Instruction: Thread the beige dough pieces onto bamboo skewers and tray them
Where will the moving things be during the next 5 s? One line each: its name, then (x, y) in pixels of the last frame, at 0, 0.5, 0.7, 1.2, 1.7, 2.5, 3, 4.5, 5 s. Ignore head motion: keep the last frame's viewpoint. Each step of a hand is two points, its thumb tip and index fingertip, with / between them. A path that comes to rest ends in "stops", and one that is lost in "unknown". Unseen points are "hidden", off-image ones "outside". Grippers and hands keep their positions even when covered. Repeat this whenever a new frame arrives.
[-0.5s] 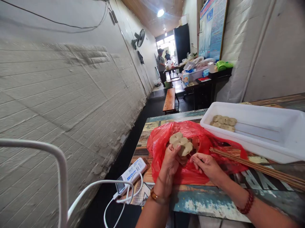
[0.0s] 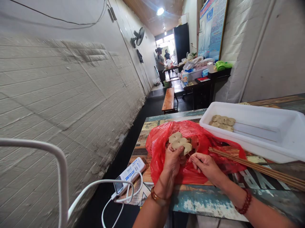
left hand: (184, 147)/(184, 140) (186, 149)/(183, 141) (187, 149)/(185, 143) (180, 144)/(180, 141) (182, 146)/(181, 141) (172, 143)/(169, 137) (176, 143)/(176, 137) (179, 144)/(178, 139) (181, 145)/(180, 140)

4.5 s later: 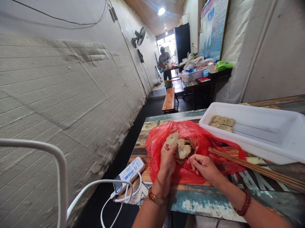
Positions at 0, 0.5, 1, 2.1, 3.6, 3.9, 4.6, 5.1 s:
bamboo skewer with dough slices: (183, 151) (184, 151) (182, 152) (198, 141) (198, 141) (192, 149) (185, 157) (184, 159)
round beige dough slice: (172, 138) (173, 138) (172, 140) (191, 126) (191, 127) (182, 134) (174, 145) (174, 148)
round beige dough slice: hidden hidden hidden (181, 143) (182, 147) (177, 145) (164, 142) (163, 140)
left hand: (178, 144)/(178, 139) (180, 145)/(179, 140) (171, 142)/(169, 137) (180, 147)/(180, 146) (177, 146)/(177, 146) unknown
right hand: (189, 158)/(188, 166) (189, 158)/(189, 166) (188, 159)/(189, 168) (204, 148)/(201, 151) (204, 148)/(201, 152) (198, 154)/(196, 160) (192, 162)/(193, 169) (191, 165)/(192, 172)

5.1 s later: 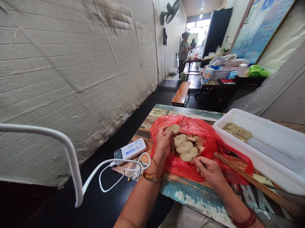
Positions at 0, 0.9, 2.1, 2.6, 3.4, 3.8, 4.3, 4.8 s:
round beige dough slice: (173, 129) (174, 130) hidden (174, 131) (175, 132) (175, 132) (177, 132) (178, 132)

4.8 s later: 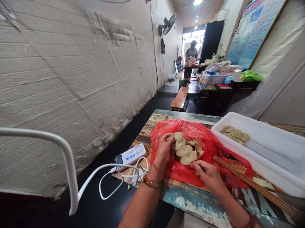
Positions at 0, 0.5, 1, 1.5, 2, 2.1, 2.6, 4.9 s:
bamboo skewer with dough slices: (187, 155) (188, 155) (187, 155) (187, 155) (186, 155) (187, 155) (189, 152) (187, 146)
round beige dough slice: (177, 136) (178, 136) (179, 137) (179, 136) (176, 138) (178, 136) (180, 134) (176, 129)
left hand: (175, 137)/(175, 136) (177, 137)/(177, 137) (178, 139)/(177, 139) (179, 138)/(181, 138) (179, 140)/(178, 139) (177, 137)/(177, 138) (181, 139)/(186, 139) (184, 140)/(187, 140)
right hand: (194, 164)/(192, 170) (194, 163)/(193, 170) (194, 163)/(192, 169) (194, 162)/(191, 168) (192, 165)/(190, 169) (193, 163)/(192, 169) (195, 160)/(193, 166) (194, 160)/(191, 164)

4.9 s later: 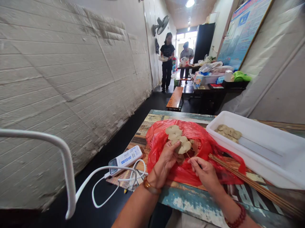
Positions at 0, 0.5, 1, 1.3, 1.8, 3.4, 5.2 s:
bamboo skewer with dough slices: (183, 146) (184, 146) (182, 149) (180, 150) (180, 150) (184, 143) (234, 128)
left hand: (181, 141)/(184, 140) (182, 142)/(183, 142) (169, 135)/(171, 134) (167, 135)/(168, 134) (167, 135)/(168, 134) (182, 140)/(183, 140) (179, 136)/(183, 133)
right hand: (191, 160)/(188, 164) (191, 160)/(188, 165) (191, 162)/(190, 168) (190, 164)/(189, 170) (191, 164)/(189, 170) (194, 156)/(191, 157) (251, 127)/(250, 125)

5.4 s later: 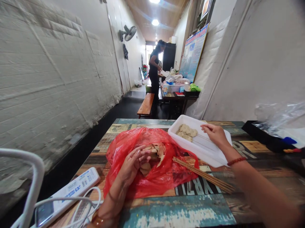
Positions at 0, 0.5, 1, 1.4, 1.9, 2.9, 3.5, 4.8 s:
bundle of bamboo skewers: (203, 175) (205, 174) (193, 167) (181, 161) (178, 160) hidden (184, 172) (206, 181)
single bare bamboo skewer: hidden hidden hidden hidden hidden (162, 161) (168, 163) (163, 164)
left hand: (142, 151)/(146, 147) (142, 153)/(146, 150) (141, 155)/(146, 152) (152, 167)/(155, 164) (157, 174)/(157, 178) (148, 161)/(146, 166) (152, 166)/(151, 170) (147, 156)/(147, 158)
right hand: (204, 128)/(201, 128) (188, 169)/(183, 163) unknown

